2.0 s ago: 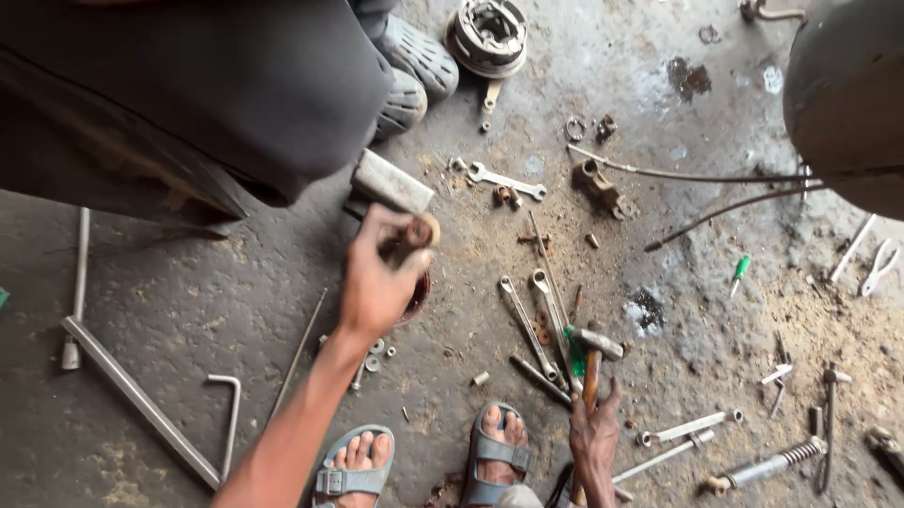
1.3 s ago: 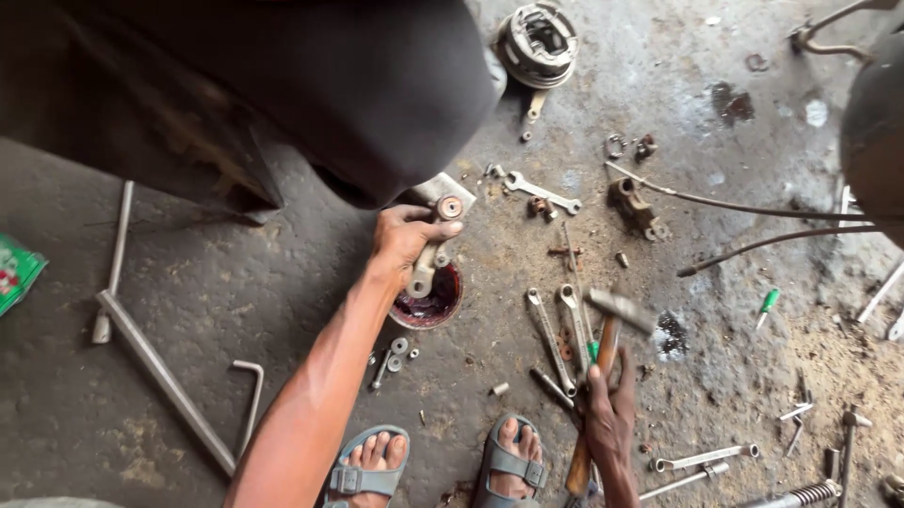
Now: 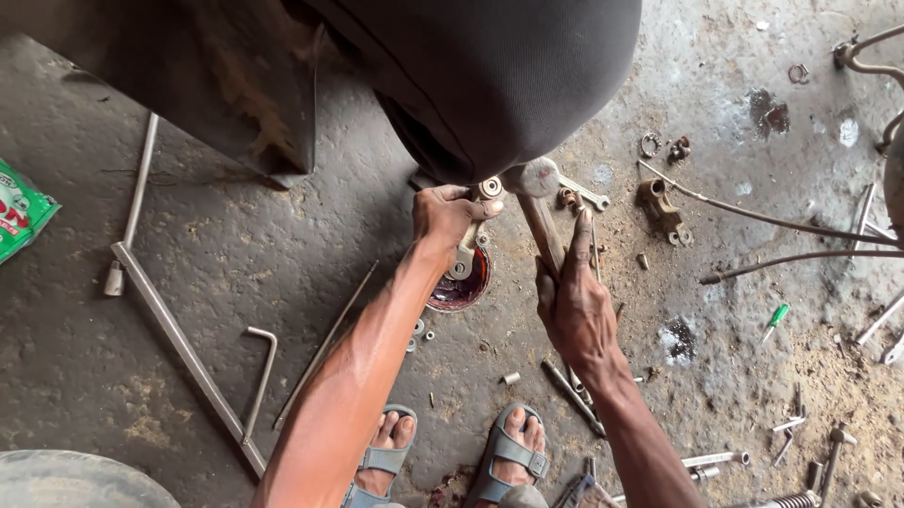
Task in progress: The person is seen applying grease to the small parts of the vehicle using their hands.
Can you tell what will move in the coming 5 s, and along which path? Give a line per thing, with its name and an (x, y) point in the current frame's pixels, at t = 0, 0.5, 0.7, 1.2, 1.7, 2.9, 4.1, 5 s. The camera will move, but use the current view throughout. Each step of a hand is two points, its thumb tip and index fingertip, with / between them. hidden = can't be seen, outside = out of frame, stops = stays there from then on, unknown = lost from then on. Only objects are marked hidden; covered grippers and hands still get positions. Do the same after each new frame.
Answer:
wooden-handled hammer: (548, 246) (602, 274) (601, 265) (544, 241) (556, 224) (536, 225) (611, 311) (540, 220)
forked metal link arm with bushing: (472, 230) (473, 235) (476, 232) (472, 225) (478, 221) (474, 225) (455, 218) (460, 218)
left hand: (492, 208)/(487, 194) (500, 215)/(489, 192) (499, 210)/(489, 193) (495, 199)/(488, 198) (503, 195)/(476, 209) (505, 195)/(481, 210) (477, 182)/(475, 169) (479, 188)/(483, 189)
right hand: (548, 271)/(594, 222) (580, 300)/(648, 263) (581, 291)/(656, 246) (544, 265)/(583, 210) (548, 249)/(576, 202) (540, 260)/(546, 216) (594, 328)/(625, 292) (534, 257)/(552, 208)

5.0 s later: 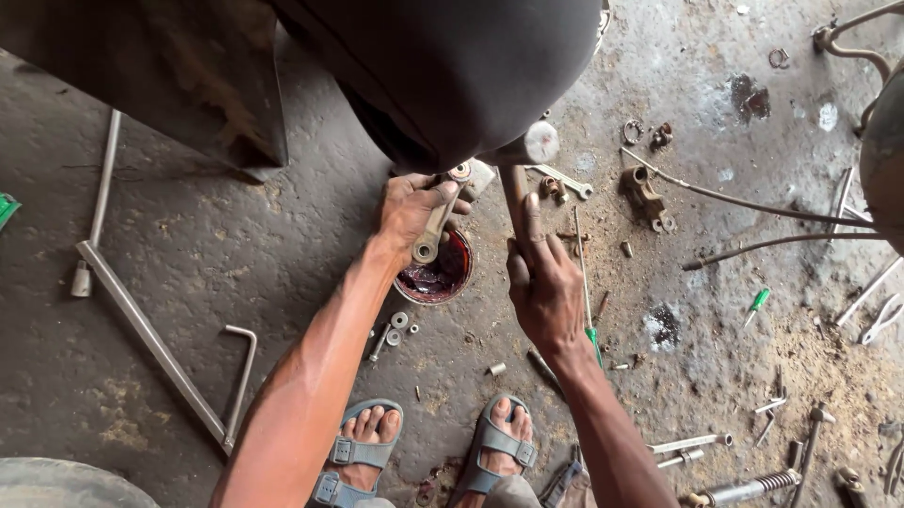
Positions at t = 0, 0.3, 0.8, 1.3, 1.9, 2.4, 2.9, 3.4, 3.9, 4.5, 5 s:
wooden-handled hammer: (520, 214) (506, 218) (512, 220) (504, 207) (533, 219) (514, 220) (519, 208) (553, 242) (582, 250) (506, 220) (504, 222)
forked metal link arm with bushing: (441, 214) (444, 218) (442, 218) (439, 217) (447, 220) (450, 227) (449, 231) (457, 196) (457, 217) (448, 234) (449, 240)
left hand: (459, 184)/(463, 185) (462, 185)/(464, 184) (459, 186)/(462, 178) (457, 189)/(468, 182) (465, 190)/(462, 200) (471, 188)/(472, 188) (465, 188)/(465, 195) (476, 210)/(459, 172) (472, 197)/(467, 180) stops
right hand: (516, 251)/(532, 201) (512, 255)/(512, 224) (512, 254)/(521, 211) (509, 256)/(506, 239) (517, 264)/(536, 216) (512, 253)/(512, 230) (516, 249)/(515, 219) (533, 275)/(563, 232) (543, 279)/(583, 236) (503, 260)/(500, 248) (506, 261)/(508, 245)

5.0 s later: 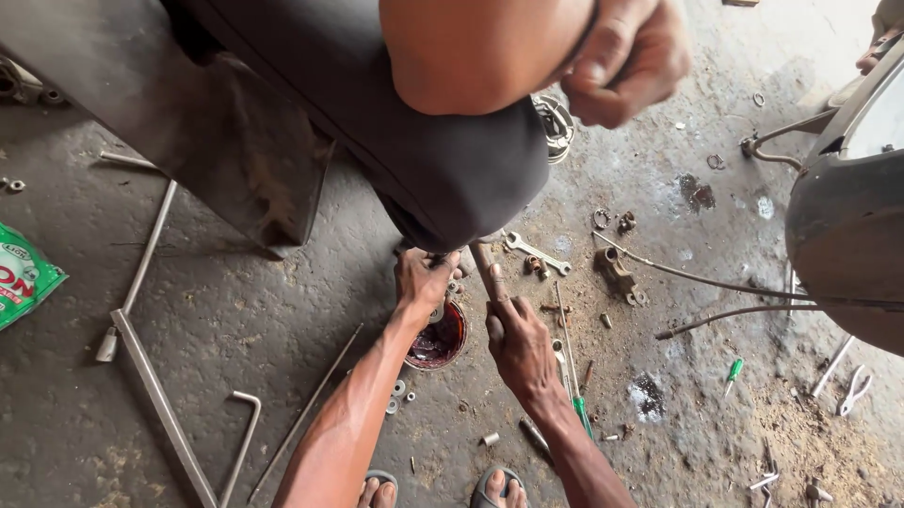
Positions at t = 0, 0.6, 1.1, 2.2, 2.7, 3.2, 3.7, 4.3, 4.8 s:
wooden-handled hammer: (490, 278) (559, 336) (586, 445) (564, 452) stops
forked metal link arm with bushing: (442, 296) (430, 297) (436, 405) outside outside (359, 504) (380, 496) (402, 478) (414, 484)
round metal washer cap: (391, 405) (391, 405) (391, 405) (391, 405) (391, 405) (386, 457) (395, 448) (423, 455) (435, 463)
left hand: (458, 253)/(460, 253) (430, 252)/(449, 270) (415, 379)/(451, 361) (354, 469)/(373, 476) (349, 467)/(368, 474) (347, 448)/(377, 447) (377, 455)/(400, 451) (417, 474)/(404, 442) (427, 494)/(413, 444)
right hand: (494, 313)/(495, 299) (543, 359)/(569, 321) (581, 446)/(596, 426) (482, 456)/(499, 429) (384, 437)/(397, 385) (395, 456)/(423, 398) (407, 458)/(437, 401) (429, 463)/(432, 396) (437, 476)/(436, 409)

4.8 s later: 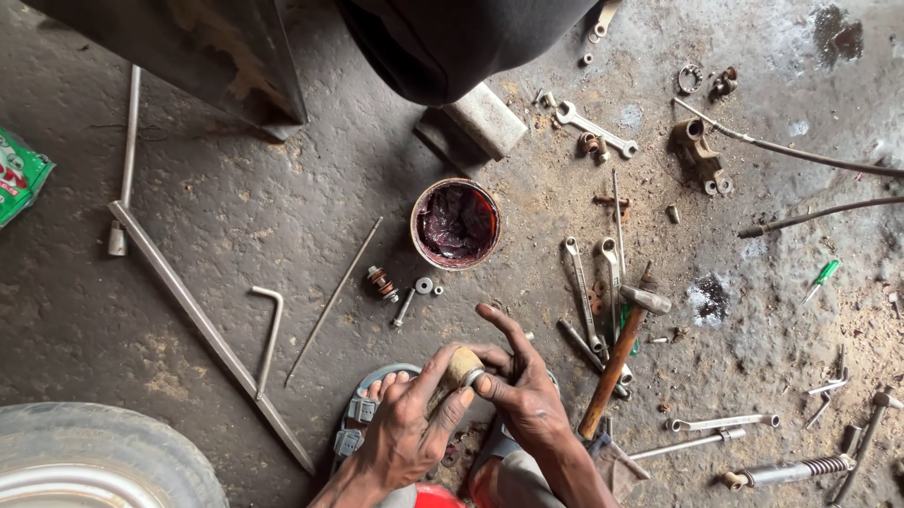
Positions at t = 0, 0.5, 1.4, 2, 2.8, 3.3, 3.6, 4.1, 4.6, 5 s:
forked metal link arm with bushing: (453, 382) (470, 395) (489, 392) (472, 367) (372, 393) (389, 382) (413, 363) (419, 374) (382, 397) (362, 397)
round metal washer cap: (475, 378) (487, 395) (508, 392) (479, 351) hidden hidden hidden hidden hidden hidden
round metal washer cap: (424, 285) (424, 285) (424, 285) (424, 285) (422, 324) (421, 353) (428, 348) (442, 363) (390, 357) (367, 355)
left hand: (466, 395)/(455, 343) (477, 412)/(466, 355) (497, 404)/(495, 349) (483, 392)/(467, 328) (378, 370)/(387, 345) (399, 361)/(406, 337) (422, 360)/(423, 331) (433, 371)/(424, 336) (383, 366)/(402, 355) (366, 361)/(379, 356)
right hand: (477, 382)/(482, 308) (490, 403)/(489, 327) (508, 393)/(535, 327) (484, 363)/(514, 315) (438, 313)/(433, 268) (431, 352)/(467, 287) (437, 352)/(477, 294) (445, 365)/(471, 298) (446, 338)/(468, 290) (432, 335)/(461, 285)

